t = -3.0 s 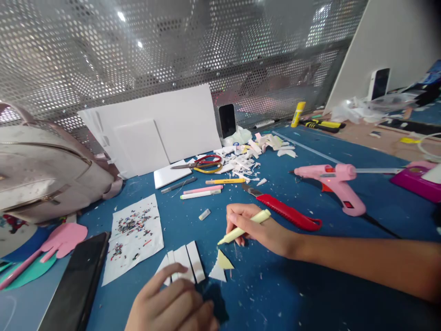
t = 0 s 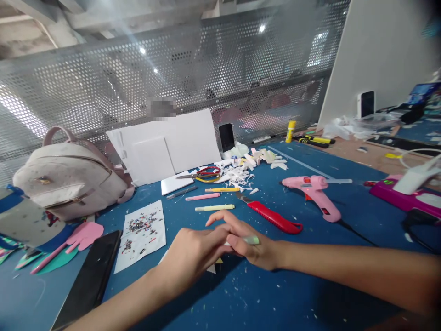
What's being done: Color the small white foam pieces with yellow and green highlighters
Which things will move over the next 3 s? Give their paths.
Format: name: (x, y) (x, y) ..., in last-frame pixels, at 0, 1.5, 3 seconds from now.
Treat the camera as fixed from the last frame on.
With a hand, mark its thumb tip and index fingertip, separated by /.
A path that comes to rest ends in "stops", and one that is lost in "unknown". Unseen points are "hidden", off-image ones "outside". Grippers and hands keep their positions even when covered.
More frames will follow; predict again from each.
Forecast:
white marker with green end: (241, 242) (221, 222) (229, 211)
left hand: (228, 245)/(227, 247) (195, 283)/(207, 276) (211, 263)/(212, 269)
right hand: (225, 237)/(209, 227) (215, 222)/(215, 225) (227, 212)/(217, 205)

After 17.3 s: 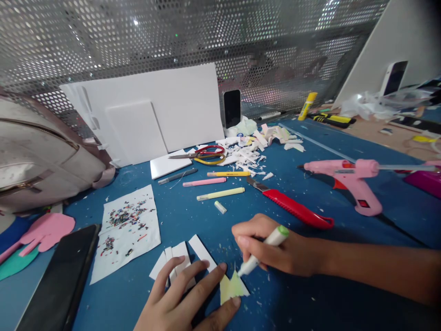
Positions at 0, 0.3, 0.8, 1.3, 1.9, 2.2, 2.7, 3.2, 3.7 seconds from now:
white marker with green end: (263, 252) (267, 259) (262, 256) (266, 264) (266, 258) (260, 249) (267, 257) (264, 251) (266, 259)
right hand: (236, 245)/(257, 266) (237, 252)/(261, 274) (237, 255)/(262, 275) (237, 264)/(260, 277) (234, 252)/(258, 271) (234, 245)/(256, 267) (237, 241)/(258, 267) (236, 241)/(256, 267) (237, 249)/(258, 273)

